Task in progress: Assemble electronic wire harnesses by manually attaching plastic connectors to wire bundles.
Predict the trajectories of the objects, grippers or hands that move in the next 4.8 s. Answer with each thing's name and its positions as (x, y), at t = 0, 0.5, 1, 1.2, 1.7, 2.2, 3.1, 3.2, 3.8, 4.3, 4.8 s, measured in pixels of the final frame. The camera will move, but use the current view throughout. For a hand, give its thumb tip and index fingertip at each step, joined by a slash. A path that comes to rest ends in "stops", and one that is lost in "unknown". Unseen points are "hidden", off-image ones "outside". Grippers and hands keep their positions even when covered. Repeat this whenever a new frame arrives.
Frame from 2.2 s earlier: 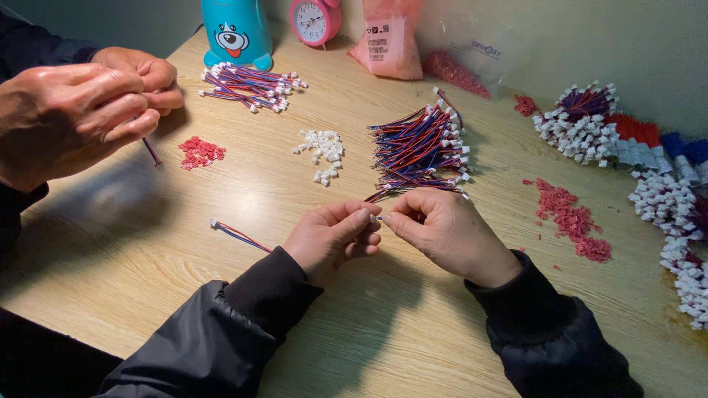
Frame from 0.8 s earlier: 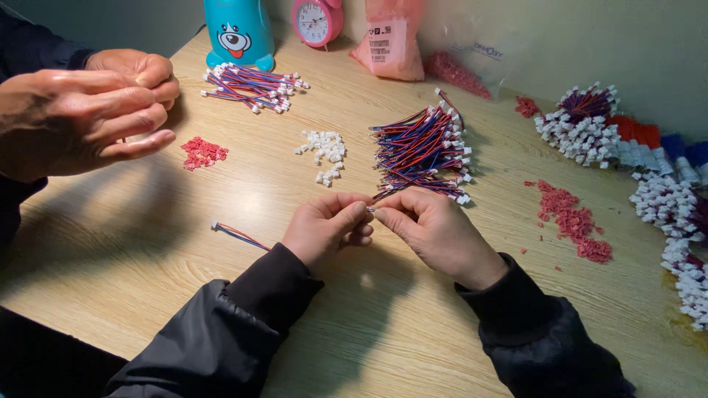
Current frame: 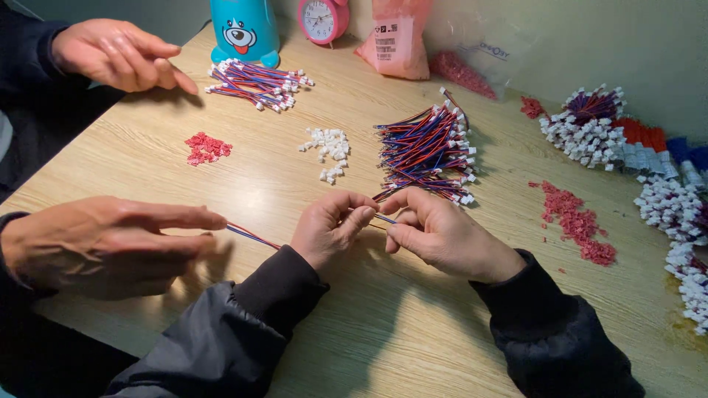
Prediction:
red and blue wire bundle: (385, 222) (382, 218) (383, 212) (385, 212) (384, 214) (380, 212) (232, 229) stops
small white plastic connector: (373, 211) (373, 213) (372, 211) (374, 211) (374, 213) (310, 217) (193, 225) stops
red and blue wire bundle: hidden hidden hidden hidden hidden hidden (390, 194) (390, 200) (385, 195) (394, 208) (392, 202)
left hand: (370, 206)/(372, 200) (372, 206)/(377, 208) (370, 207)/(377, 206) (371, 207)/(378, 206) (370, 208)/(378, 207) (359, 208)/(362, 202) (363, 210)/(351, 209) (359, 202)/(346, 205) (365, 203)/(356, 197) (388, 209)/(388, 210) (354, 210)/(354, 208)
right hand: (389, 232)/(379, 214) (380, 219)/(376, 218) (386, 213)/(394, 217) (384, 211)/(396, 218) (383, 209)/(395, 220) (383, 215)/(384, 213) (410, 192)/(408, 181) (415, 192)/(412, 182) (405, 186)/(410, 204) (394, 216)/(394, 213) (430, 202)/(428, 202)

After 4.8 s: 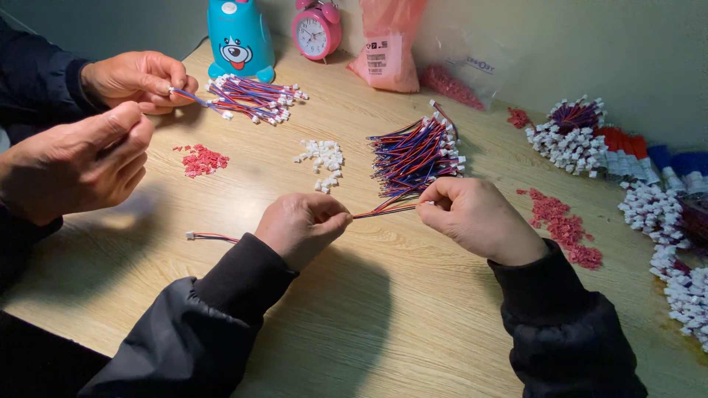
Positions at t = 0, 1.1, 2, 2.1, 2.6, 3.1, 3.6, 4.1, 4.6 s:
red and blue wire bundle: (384, 211) (392, 209) (391, 222) (390, 225) (375, 222) stops
left hand: (348, 219)/(348, 218) (383, 221)/(388, 220) (359, 237)/(362, 236) (361, 238)/(363, 237) (364, 219)/(369, 220) (365, 223)/(362, 218) (362, 220)/(361, 219) (366, 221)/(367, 219) (367, 223)/(365, 223)
right hand: (421, 211)/(419, 211) (401, 208)/(396, 202) (419, 211)/(415, 207) (416, 209)/(411, 204) (387, 216)/(392, 224) (394, 215)/(397, 222) (393, 223)/(395, 229) (377, 220)/(377, 224) (380, 221)/(379, 225)

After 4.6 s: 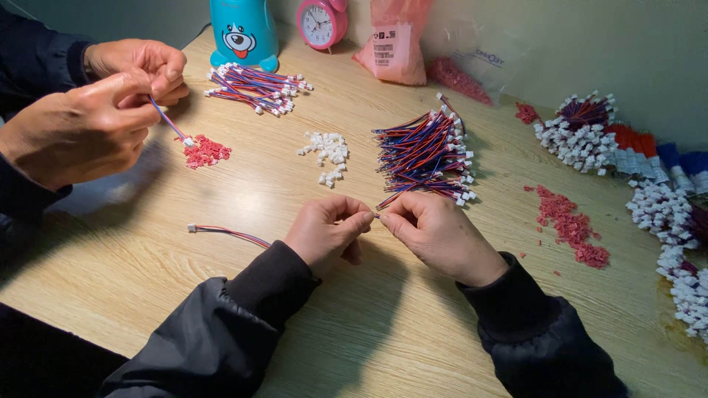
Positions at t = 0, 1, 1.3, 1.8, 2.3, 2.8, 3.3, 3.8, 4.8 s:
red and blue wire bundle: (377, 214) (376, 229) (374, 230) (380, 227) (381, 232) (381, 234) (381, 233) (379, 236) (375, 225)
left hand: (372, 218)/(369, 217) (291, 173)/(293, 164) (301, 159)/(298, 143) (318, 171)/(317, 161) (367, 219)/(366, 214) (363, 220)/(367, 218) (361, 220)/(367, 218) (366, 223)/(368, 218) (361, 214)/(366, 211)
right hand: (385, 215)/(385, 219) (382, 225)/(378, 227) (382, 228)/(378, 230) (383, 224)/(380, 226) (382, 227)/(383, 229) (381, 228)/(384, 231) (381, 228)/(382, 233) (382, 231)/(387, 234) (373, 215)/(368, 211)

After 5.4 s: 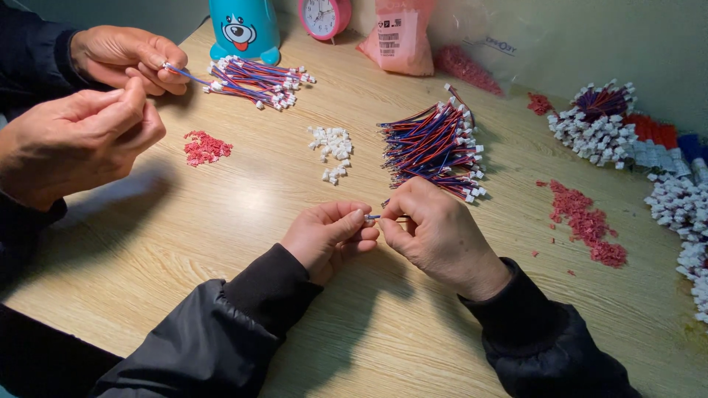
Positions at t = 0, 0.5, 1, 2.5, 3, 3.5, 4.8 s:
red and blue wire bundle: (377, 219) (377, 220) (283, 196) (189, 66) stops
small white plastic connector: (366, 217) (370, 219) hidden (189, 225) (189, 225) (189, 225) hidden
red and blue wire bundle: hidden hidden hidden (446, 217) (425, 207) (378, 225) (365, 237)
left hand: (363, 212)/(367, 211) (368, 214)/(371, 212) (234, 189)/(239, 188) (435, 209)/(440, 193) (392, 218)/(393, 220) (371, 226)/(372, 227) (357, 232)/(359, 232)
right hand: (379, 220)/(387, 223) (379, 220)/(386, 227) (456, 169)/(454, 168) (448, 206)/(449, 218) (455, 193)/(448, 179) (382, 225)/(385, 228) (372, 240)/(373, 239)

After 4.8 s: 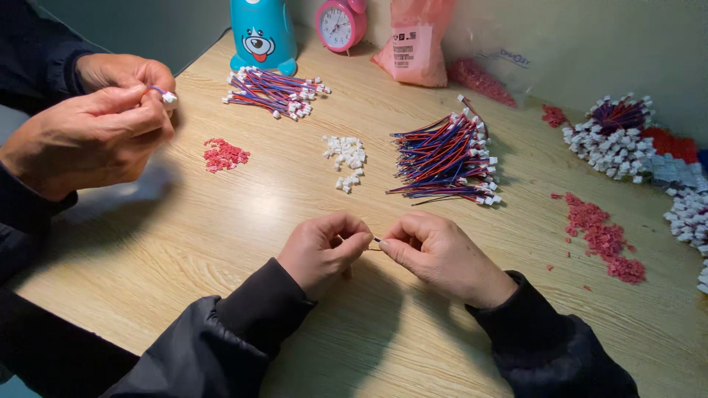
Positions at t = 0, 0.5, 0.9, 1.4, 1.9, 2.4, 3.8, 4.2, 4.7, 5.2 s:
left hand: (367, 239)/(369, 238) (342, 187)/(336, 180) (336, 185)/(334, 183) (363, 226)/(369, 221) (376, 234)/(375, 232) (370, 232)/(372, 230) (364, 225)/(370, 224) (365, 225)/(371, 225) (369, 229)/(373, 224) (369, 231)/(372, 223)

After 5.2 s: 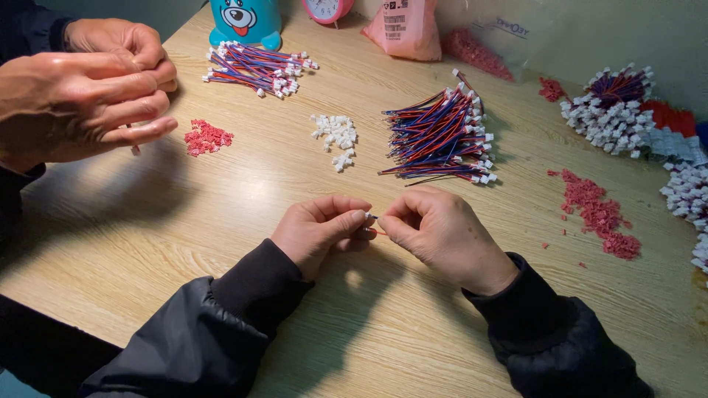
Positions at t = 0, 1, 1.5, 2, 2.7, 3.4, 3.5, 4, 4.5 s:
red and blue wire bundle: (378, 224) (377, 223) (377, 220) (374, 222) (376, 220) (377, 227) (376, 229) (376, 223) (369, 209)
right hand: (385, 224)/(387, 227) (384, 225)/(383, 227) (387, 224)/(386, 226) (385, 223)/(381, 226) (386, 227)/(386, 230) (384, 224)/(386, 229) (382, 225)/(386, 229) (376, 206)/(375, 200) (367, 222)/(371, 222)

